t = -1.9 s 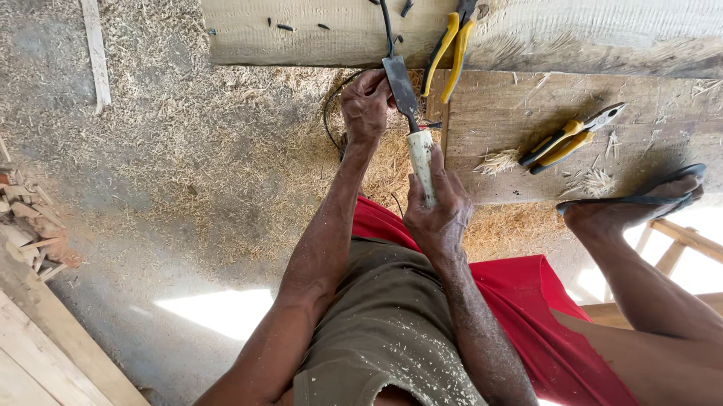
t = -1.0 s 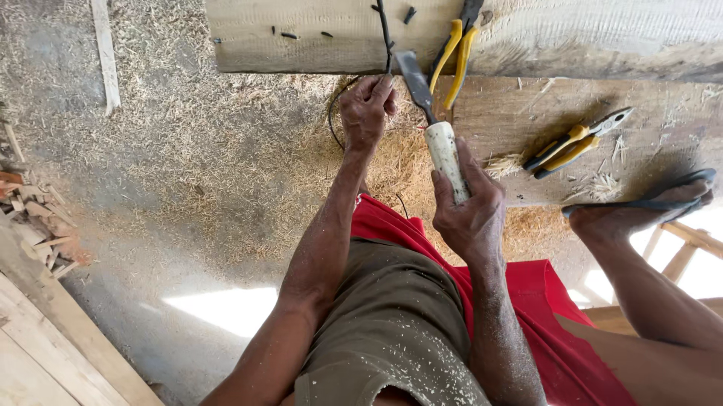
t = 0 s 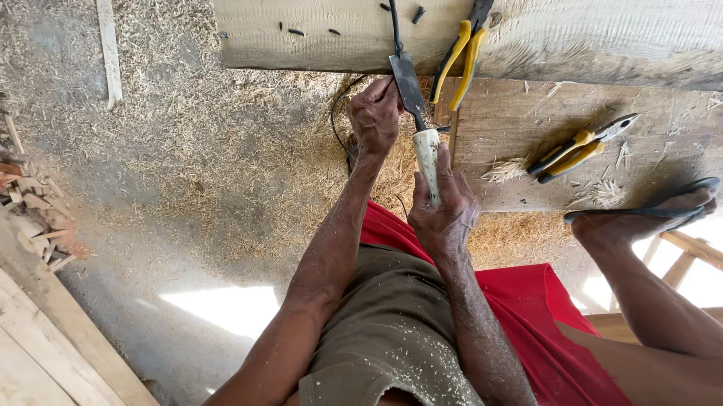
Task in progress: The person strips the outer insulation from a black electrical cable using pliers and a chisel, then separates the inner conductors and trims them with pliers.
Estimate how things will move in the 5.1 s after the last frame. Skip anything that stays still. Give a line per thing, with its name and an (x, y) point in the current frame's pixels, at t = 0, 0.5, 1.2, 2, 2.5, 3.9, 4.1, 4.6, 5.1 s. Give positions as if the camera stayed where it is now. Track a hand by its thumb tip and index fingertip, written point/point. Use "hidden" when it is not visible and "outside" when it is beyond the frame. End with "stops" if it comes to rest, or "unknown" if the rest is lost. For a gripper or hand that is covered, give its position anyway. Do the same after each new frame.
chisel with white handle: (424, 130) (416, 120) (570, 72) (561, 92) stops
black electrical cable: (396, 70) (389, 70) (398, 83) (419, 115) (419, 113) (428, 128) (424, 132) (417, 134) (404, 137)
left hand: (397, 77)/(403, 74) (392, 70)/(397, 66) (392, 97)/(396, 94) (401, 116)/(410, 104) (402, 112)/(412, 98) (416, 126)/(419, 124) (411, 131)/(411, 132) (417, 147)/(413, 142) (396, 147)/(395, 146)
right hand: (421, 179)/(447, 143) (413, 166)/(440, 134) (532, 113)/(578, 104) (439, 100)/(435, 100) (459, 115)/(442, 121) (456, 120)/(450, 118) (449, 122)/(442, 122) (433, 115)/(427, 119) (423, 121)/(412, 126)

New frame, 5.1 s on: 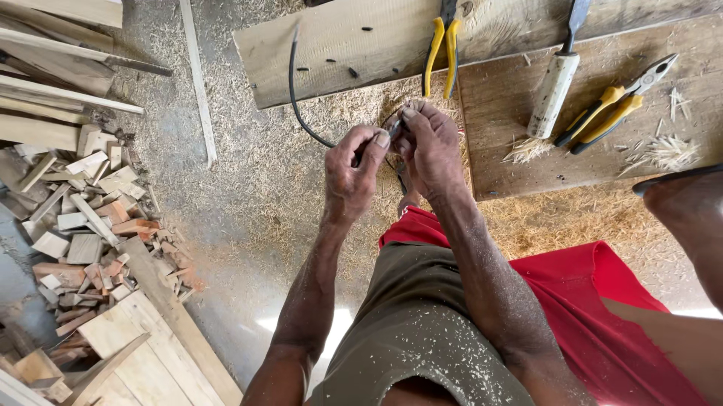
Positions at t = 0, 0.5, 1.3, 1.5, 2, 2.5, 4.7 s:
black electrical cable: (391, 130) (380, 121) (363, 130) (353, 140) (337, 155) (334, 158) (262, 150)
left hand: (381, 139)/(385, 140) (367, 120)/(371, 121) (338, 138)/(362, 142) (336, 127)/(346, 123) (319, 137)/(329, 134) (322, 141)/(330, 139) (254, 153)/(266, 145)
right hand: (407, 111)/(397, 119) (404, 117)/(396, 117) (368, 154)/(367, 148) (360, 165)/(364, 165) (361, 181)/(366, 193) (360, 191)/(365, 206) (430, 145)/(426, 125)

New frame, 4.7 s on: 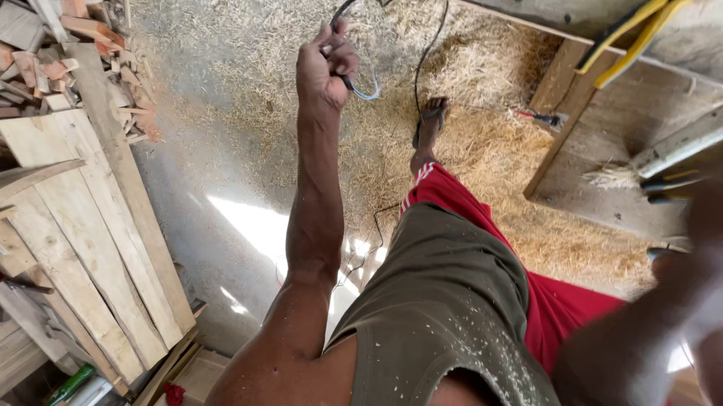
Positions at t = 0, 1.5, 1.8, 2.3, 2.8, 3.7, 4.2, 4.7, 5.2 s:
black electrical cable: (337, 23) (455, 70) (490, 76) (501, 70) (533, 63) (566, 29) (548, 27) (540, 88) (456, 57)
blue and white inner wires: (368, 96) (463, 147) (463, 121) (461, 102) (502, 91) (549, 68) (501, 55) (460, 141) (463, 127)
left hand: (325, 21)/(345, 18) (460, 115)/(463, 85) (463, 116)/(462, 68) (439, 100)/(443, 72) (385, 77)/(378, 94) (383, 67)/(386, 88) (416, 88)/(411, 112) (441, 174)/(436, 184) (450, 63)/(461, 70)
right hand: (595, 144)/(612, 120) (468, 134)/(455, 134) (469, 131)/(462, 133) (507, 114)/(499, 125) (672, 110)/(651, 131) outside (605, 105)/(581, 106) (463, 126)/(447, 123) (470, 138)/(454, 146)

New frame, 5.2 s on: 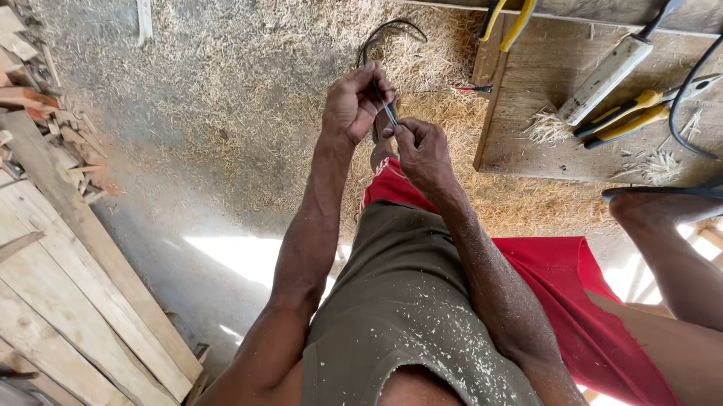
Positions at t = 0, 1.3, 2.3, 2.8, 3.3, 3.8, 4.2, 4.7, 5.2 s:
black electrical cable: (366, 54) (369, 116) (396, 127) (306, 131) (324, 127) (347, 163) (337, 159) (360, 134) (365, 142)
blue and white inner wires: (391, 118) (389, 172) (412, 207) (517, 273) (610, 209) (609, 199) (579, 190) (581, 202) (560, 187)
left hand: (364, 61)/(376, 65) (384, 129)/(386, 136) (399, 125)/(397, 129) (308, 127)/(308, 125) (326, 120)/(332, 120) (344, 169)/(349, 172) (334, 168)/(340, 170) (353, 153)/(360, 153) (358, 162)/(365, 160)
right hand: (399, 128)/(387, 138) (370, 187)/(377, 195) (407, 255)/(407, 252) (637, 365)/(612, 365) outside outside/(713, 265) outside/(653, 231) outside/(665, 248) (710, 215)/(644, 241)

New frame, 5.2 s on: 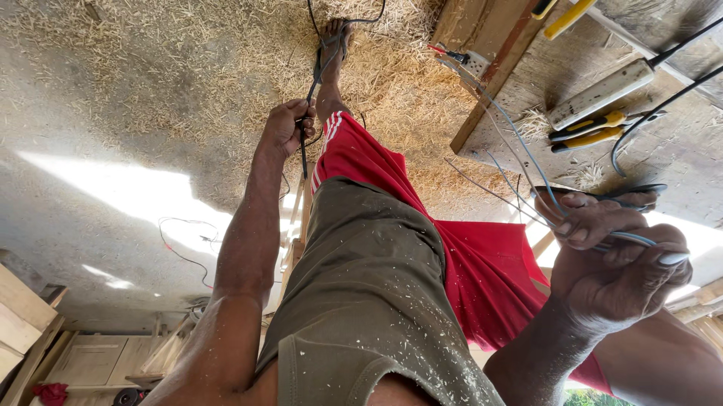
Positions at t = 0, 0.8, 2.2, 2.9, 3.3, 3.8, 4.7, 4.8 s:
black electrical cable: (315, 79) (305, 83) (266, 91) (314, 70) (293, 63) (281, 34) (339, 65) (337, 70)
blue and white inner wires: (550, 197) (541, 193) (303, 62) (311, 77) (375, 62) (448, 51) (371, 94) (369, 98)
left hand: (303, 102)/(312, 102) (290, 108)/(301, 109) (175, 153)/(195, 157) (277, 104)/(298, 109) (279, 82)/(296, 86) (272, 22)/(290, 20) (343, 76)/(351, 80) (340, 67)/(351, 71)
right hand: (679, 256)/(612, 264) (666, 254)/(602, 257) (316, 43)/(306, 62) (314, 70)/(302, 84) (381, 61)/(365, 62) (474, 62)/(448, 71) (379, 106)/(366, 112) (373, 108)/(360, 114)

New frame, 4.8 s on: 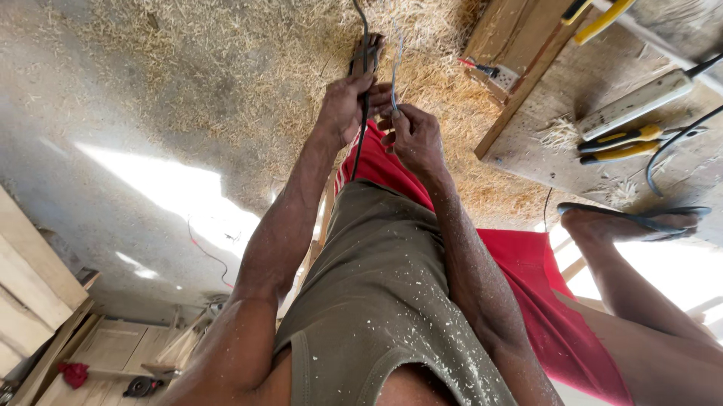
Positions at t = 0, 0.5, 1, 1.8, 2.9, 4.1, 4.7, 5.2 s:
black electrical cable: (365, 73) (377, 91) (390, 108) (412, 81) (446, 95) (454, 93) (439, 124) (377, 120)
blue and white inner wires: (394, 101) (400, 72) (383, 99) (396, 96) (382, 133) (385, 127) (369, 160) (331, 164)
right hand: (397, 111)/(385, 117) (402, 74)/(386, 82) (394, 38)/(385, 57) (424, 21)/(414, 41) (453, 94)/(443, 90) (463, 89)/(454, 85) (439, 125)/(434, 124) (379, 121)/(370, 116)

